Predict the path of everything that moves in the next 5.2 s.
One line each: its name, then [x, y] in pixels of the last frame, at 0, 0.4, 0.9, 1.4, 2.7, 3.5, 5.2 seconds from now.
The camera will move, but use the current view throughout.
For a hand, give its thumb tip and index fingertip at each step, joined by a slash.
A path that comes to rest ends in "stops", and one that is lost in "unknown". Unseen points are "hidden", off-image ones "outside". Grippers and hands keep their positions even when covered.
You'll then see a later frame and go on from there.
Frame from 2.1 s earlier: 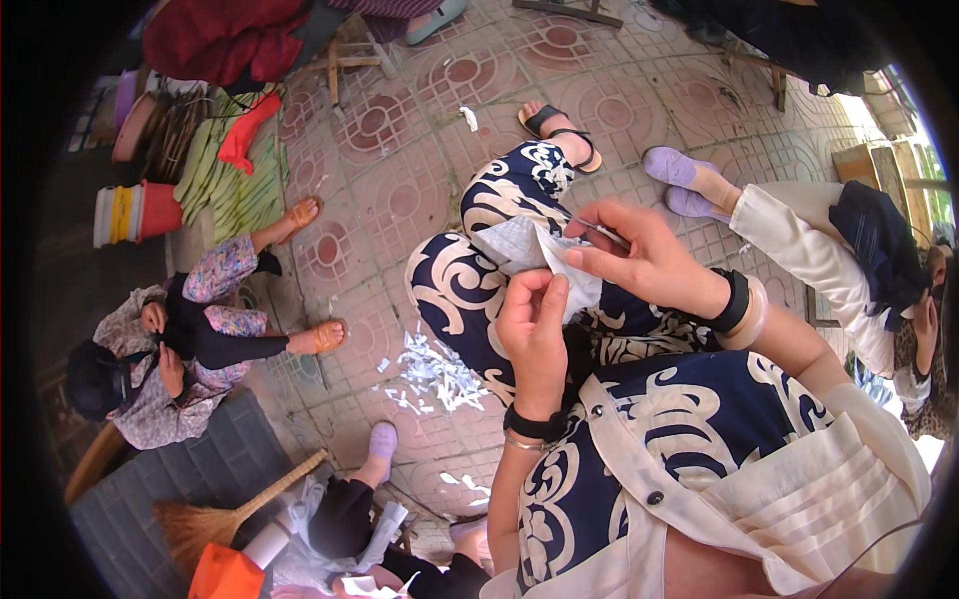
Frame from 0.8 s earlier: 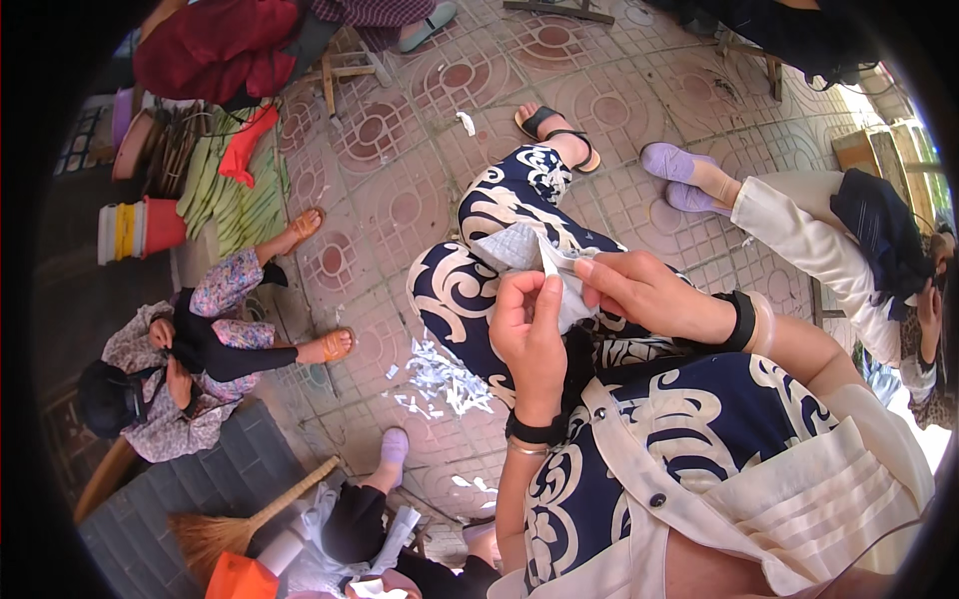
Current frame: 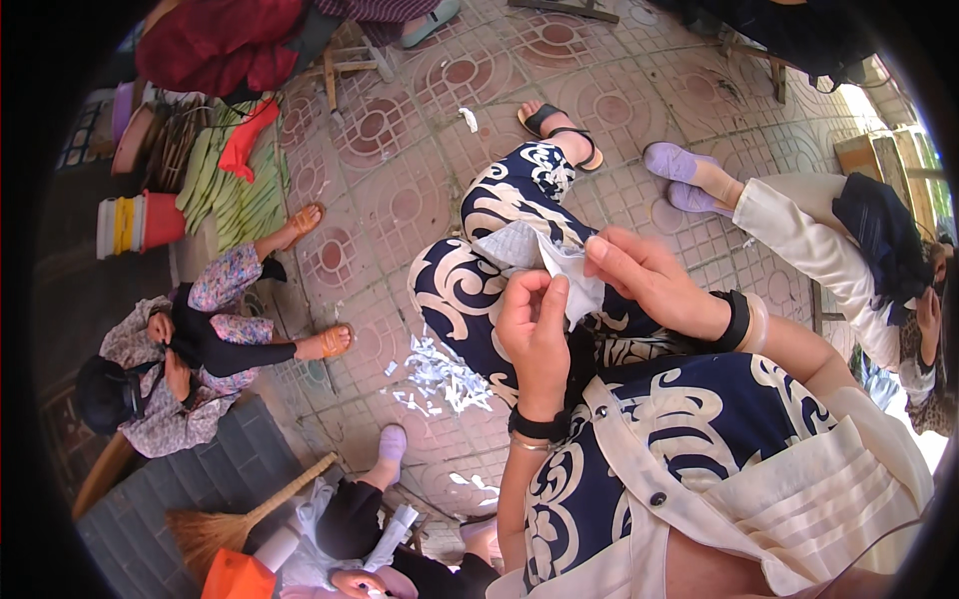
small metal thread snips: [589, 256] [589, 234] [582, 244] [593, 259] [581, 287] [579, 281] [573, 284]
left hand: [562, 281]/[558, 286] [544, 285]/[544, 284] [560, 291]/[551, 291] [534, 293]/[530, 292] [542, 288]/[543, 287] [568, 294]/[563, 282] [560, 300]/[553, 295]
right hand: [593, 247]/[591, 273] [572, 260]/[574, 257] [569, 267]/[572, 263] [578, 289]/[584, 277] [592, 279]/[611, 316] [584, 264]/[600, 311] [576, 274]/[597, 313]

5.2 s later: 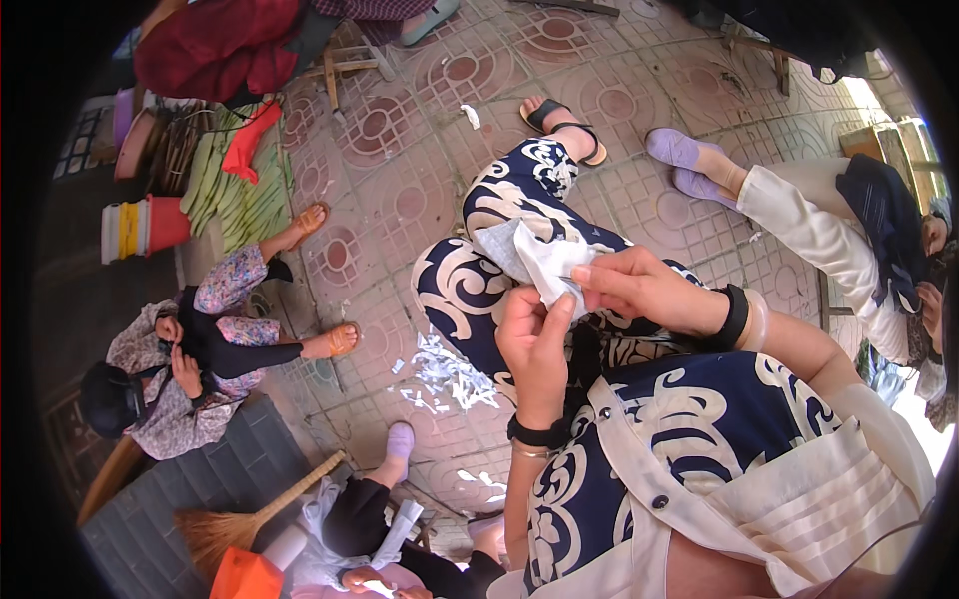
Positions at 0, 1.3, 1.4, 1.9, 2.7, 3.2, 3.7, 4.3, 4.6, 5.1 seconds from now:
white and pale blue fabric piece: [541, 261] [529, 271] [529, 272] [525, 275] [526, 276] [524, 284] [528, 286] [526, 278] [536, 279] [529, 283]
small metal thread snips: [577, 282] [555, 288] [554, 289] [548, 289] hidden hidden hidden hidden hidden [562, 266]
left hand: [564, 297]/[557, 292] [528, 301]/[528, 295] [527, 304]/[529, 300] [523, 305]/[527, 300] [523, 304]/[526, 300] [511, 312]/[512, 312] [516, 315]/[515, 312] [521, 308]/[519, 306] [532, 296]/[525, 303] [519, 297]/[521, 301]
right hand: [579, 271]/[602, 311] [561, 280]/[589, 314] [560, 281]/[589, 314] [557, 284]/[583, 314] [555, 279]/[584, 311] [550, 278]/[578, 308] [553, 295]/[580, 326] [553, 287]/[580, 321] [570, 288]/[583, 299] [550, 289]/[549, 268]

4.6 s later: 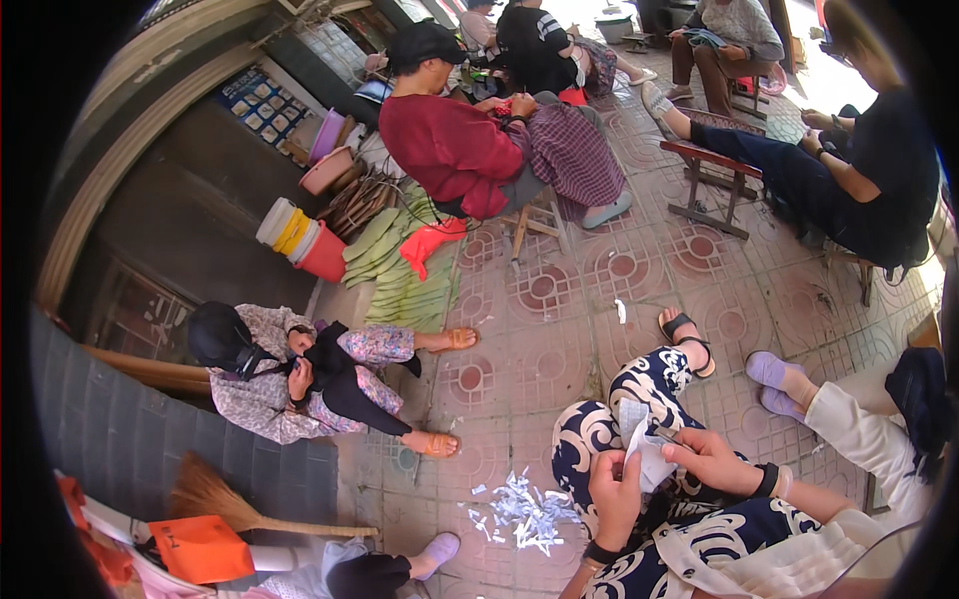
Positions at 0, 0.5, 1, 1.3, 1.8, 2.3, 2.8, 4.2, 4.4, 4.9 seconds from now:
small metal thread snips: hidden [664, 435] [769, 169] [689, 362] [671, 431] [668, 439] [668, 440] hidden hidden hidden
left hand: [635, 454]/[628, 459] [625, 453]/[625, 457] [615, 453]/[616, 458] [623, 458]/[616, 454] [641, 443]/[634, 436] [635, 446]/[633, 446] [639, 441]/[641, 442] [646, 439]/[651, 440] stops
right hand: [666, 450]/[670, 462] [652, 448]/[655, 436] [760, 191]/[740, 161] [674, 365]/[672, 356] [660, 442]/[664, 428] [659, 449]/[661, 443] [676, 449]/[680, 466] [676, 437]/[679, 467] stops

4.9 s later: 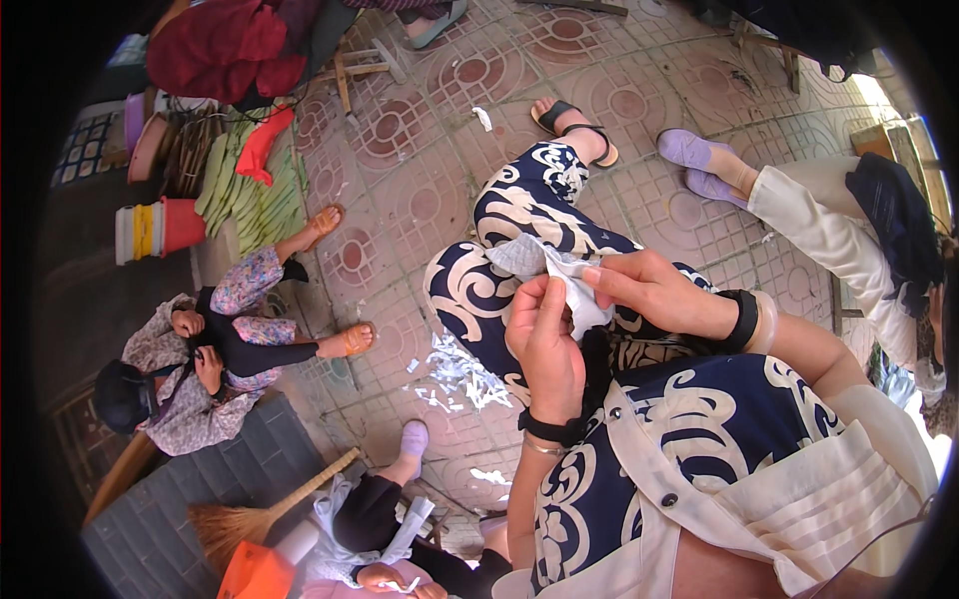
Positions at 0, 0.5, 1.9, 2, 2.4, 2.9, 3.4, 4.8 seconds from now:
small metal thread snips: hidden hidden hidden hidden hidden [587, 254] [571, 270] hidden
left hand: [547, 283]/[556, 278] [552, 281]/[558, 278] [549, 283]/[557, 280] [549, 282]/[557, 278] [550, 286]/[556, 280] [543, 297]/[543, 292] [546, 289]/[548, 284] [555, 286]/[559, 282]
right hand: [591, 275]/[611, 307] [588, 271]/[606, 305] [586, 273]/[605, 307] [587, 273]/[604, 308] [596, 254]/[600, 283] [571, 273]/[575, 268] [587, 282]/[610, 300] [584, 265]/[608, 303]

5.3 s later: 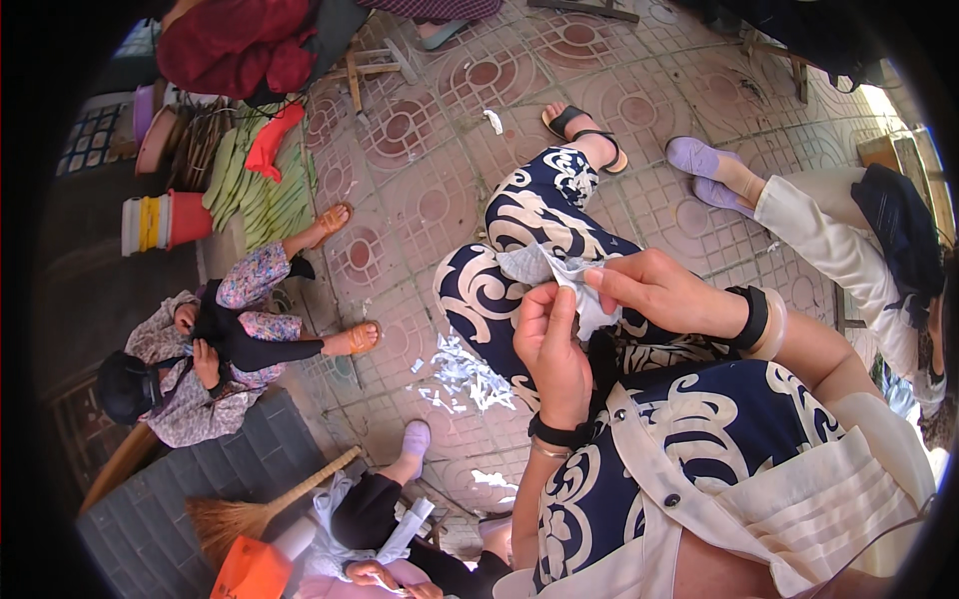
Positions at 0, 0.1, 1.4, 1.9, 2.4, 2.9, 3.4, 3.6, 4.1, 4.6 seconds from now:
small metal thread snips: hidden hidden [592, 260] [589, 274] [587, 289] [593, 290] stops
left hand: [560, 290]/[564, 286] [561, 291]/[565, 287] [553, 305]/[550, 301] [554, 307]/[553, 304] [564, 305]/[560, 302] [564, 303]/[563, 300] [576, 302]/[573, 303] [578, 302]/[575, 300] [573, 300]/[572, 299] [568, 302]/[566, 300]
right hand: [592, 276]/[617, 311] [591, 276]/[617, 311] [582, 284]/[587, 281] [610, 265]/[616, 291] [602, 283]/[622, 324] [603, 280]/[623, 325] stops

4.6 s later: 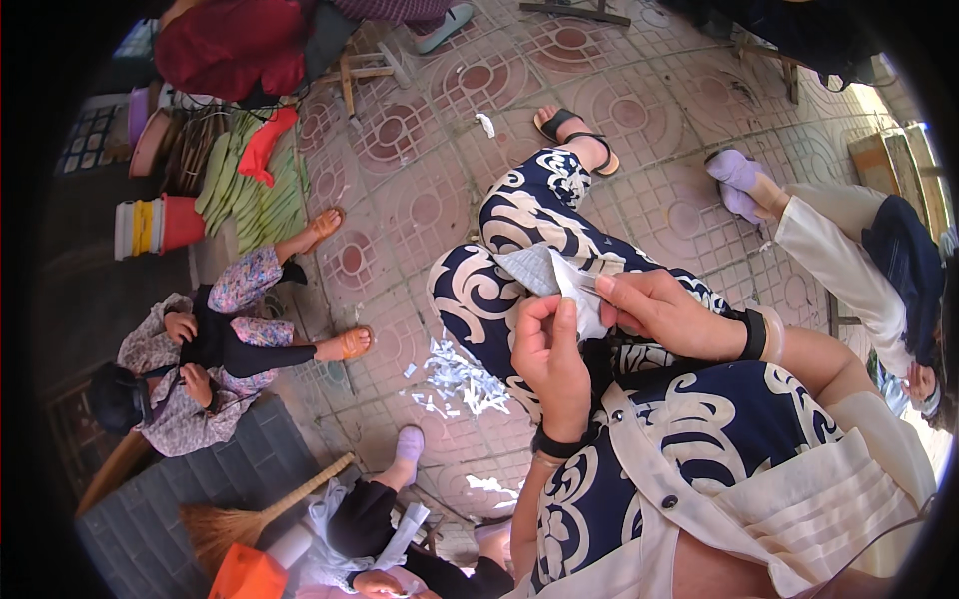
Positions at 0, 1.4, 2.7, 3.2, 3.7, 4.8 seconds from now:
left hand: [564, 303]/[562, 301] [566, 311]/[564, 308] [552, 312]/[545, 312] [559, 300]/[557, 300] [562, 300]/[564, 302] [550, 301]/[552, 299]
right hand: [605, 279]/[614, 328] [602, 281]/[618, 331] [574, 296]/[583, 296] [592, 268]/[600, 286] [597, 281]/[612, 333] [595, 282]/[608, 330]

